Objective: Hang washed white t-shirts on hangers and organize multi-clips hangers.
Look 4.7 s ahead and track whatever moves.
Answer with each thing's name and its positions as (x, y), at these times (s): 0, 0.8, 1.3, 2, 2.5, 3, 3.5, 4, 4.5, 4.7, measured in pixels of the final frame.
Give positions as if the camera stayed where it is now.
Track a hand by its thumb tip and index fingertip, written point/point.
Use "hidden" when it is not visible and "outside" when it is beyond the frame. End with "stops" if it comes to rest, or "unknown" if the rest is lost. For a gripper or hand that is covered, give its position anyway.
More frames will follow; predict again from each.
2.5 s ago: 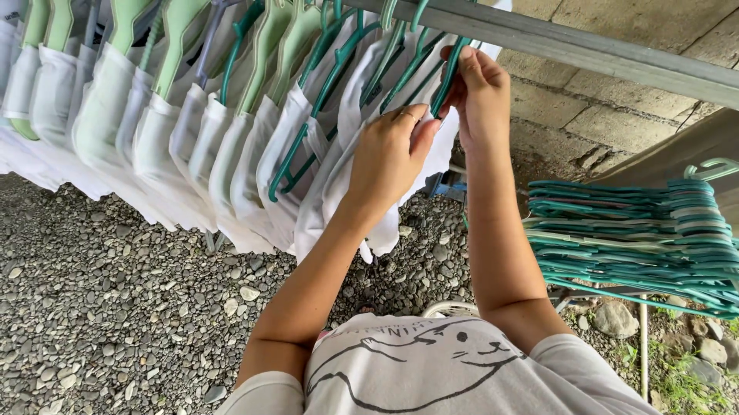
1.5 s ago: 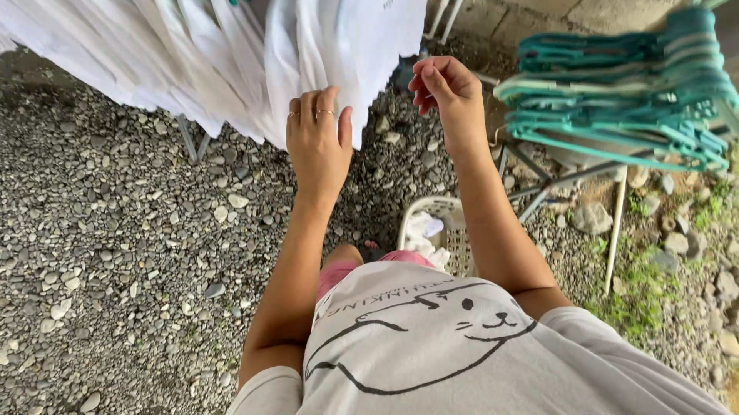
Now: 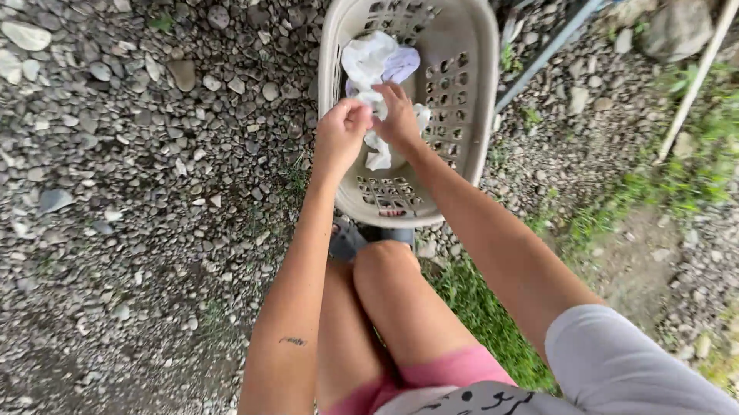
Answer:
white t-shirt with black neck label: (398, 65) (372, 68) (373, 86) (482, 173) (677, 129) hidden hidden hidden hidden hidden
left hand: (365, 109)/(364, 110) (364, 110)/(363, 111) (364, 124)/(364, 123) (416, 127)/(418, 130) (376, 95)/(330, 34) unknown
right hand: (368, 116)/(374, 84) (368, 82)/(379, 83) (387, 72)/(384, 81) (550, 149)/(562, 117) unknown

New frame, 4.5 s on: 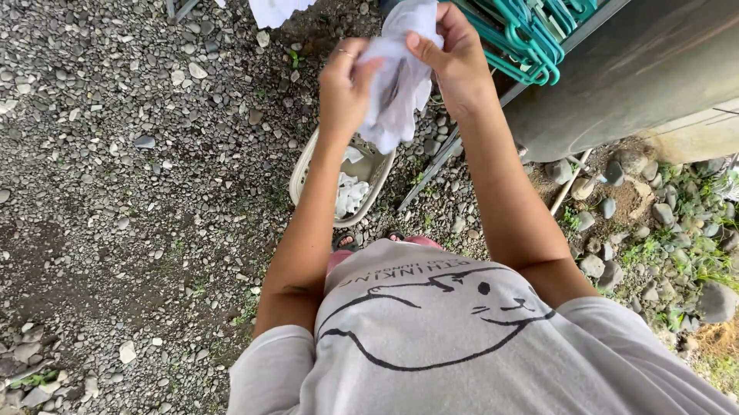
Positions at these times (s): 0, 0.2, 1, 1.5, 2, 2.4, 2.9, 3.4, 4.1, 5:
white t-shirt with black neck label: (400, 78) (386, 86) (359, 101) (358, 104) (376, 135) (364, 101) (380, 118) (420, 104) (454, 67) (467, 79)
left hand: (380, 61)/(368, 46) (309, 36)/(321, 40) (293, 34)/(294, 32) (352, 71)/(334, 43) (360, 61)/(359, 60) (331, 86)/(313, 84) (350, 54)/(355, 51) (432, 35)/(432, 37) (445, 16)/(443, 22) (480, 21)/(471, 32)
right hand: (410, 35)/(421, 20) (430, 36)/(445, 24) (406, 100)/(412, 68) (376, 32)/(375, 36) (394, 100)/(388, 45) (415, 36)/(408, 42) (416, 70)/(418, 70) (500, 18)/(501, 1) outside outside

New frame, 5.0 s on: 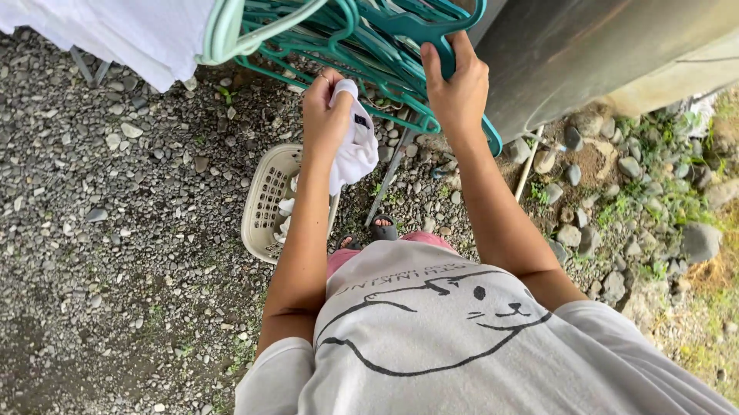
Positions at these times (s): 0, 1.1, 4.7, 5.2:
white t-shirt with black neck label: (354, 144) (353, 177) (241, 212) (252, 205)
teal plastic hanger: (433, 40) (434, 108) hidden hidden
left hand: (350, 84)/(344, 97) (337, 117)/(334, 110) unknown
right hand: (424, 44)/(436, 40) (467, 102)/(473, 105) (244, 159)/(239, 139) (280, 152)/(278, 147)

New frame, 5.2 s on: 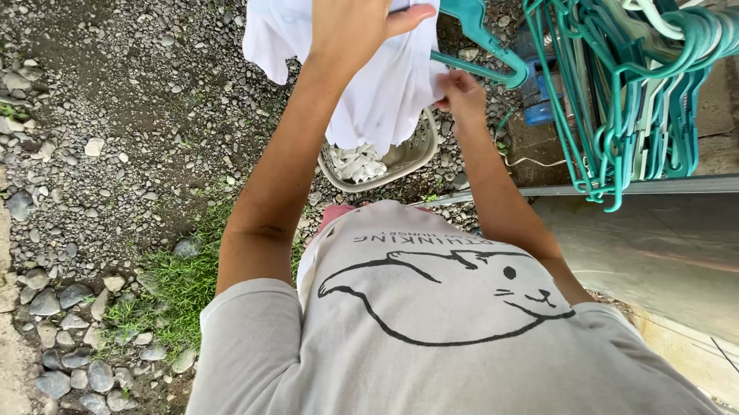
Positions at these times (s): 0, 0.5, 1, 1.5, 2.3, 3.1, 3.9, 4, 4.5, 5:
white t-shirt with black neck label: (379, 90) (376, 73) (400, 75) (402, 71) (398, 86) (373, 85) (399, 76) (399, 69) (366, 85) (259, 33)
teal plastic hanger: hidden (429, 20) (454, 3) (467, 9) (423, 26) outside outside outside outside outside
right hand: (444, 79)/(444, 75) (517, 55)/(514, 58) (501, 1)/(521, 14) (511, 3)/(521, 2) outside/(527, 20) (431, 9)/outside outside outside outside outside

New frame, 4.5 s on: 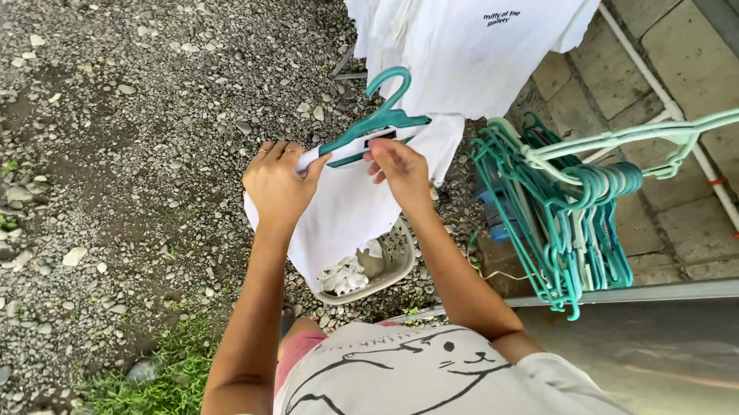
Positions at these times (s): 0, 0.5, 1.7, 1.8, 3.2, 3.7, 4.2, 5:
white t-shirt with black neck label: (346, 207) (323, 197) (376, 151) (386, 144) (444, 111) (440, 105) (433, 117) (420, 103)
teal plastic hanger: (375, 124) (322, 103) (411, 17) (429, 9) outside outside outside hidden
left hand: (328, 155)/(301, 157) (271, 126)/(242, 119) (351, 34)/(366, 20) (368, 19)/(386, 8) outside outside outside (399, 123)/(402, 126)
right hand: (376, 149)/(371, 148) (310, 110)/(310, 114) (384, 42)/(398, 44) (402, 35)/(414, 36) outside outside outside (403, 150)/(414, 148)

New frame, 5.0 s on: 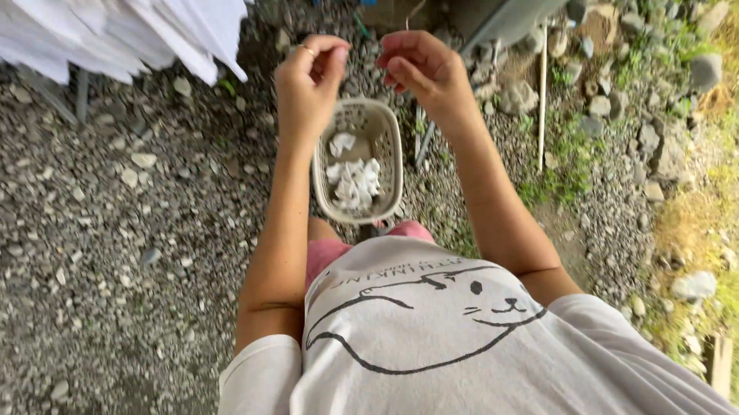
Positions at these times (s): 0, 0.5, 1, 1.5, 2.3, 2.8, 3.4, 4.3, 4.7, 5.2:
left hand: (340, 49)/(344, 47) (361, 121)/(363, 124) outside unknown
right hand: (392, 60)/(385, 43) (457, 114)/(446, 109) outside outside outside outside outside (367, 262)/(363, 265) (231, 410)/(230, 410) outside

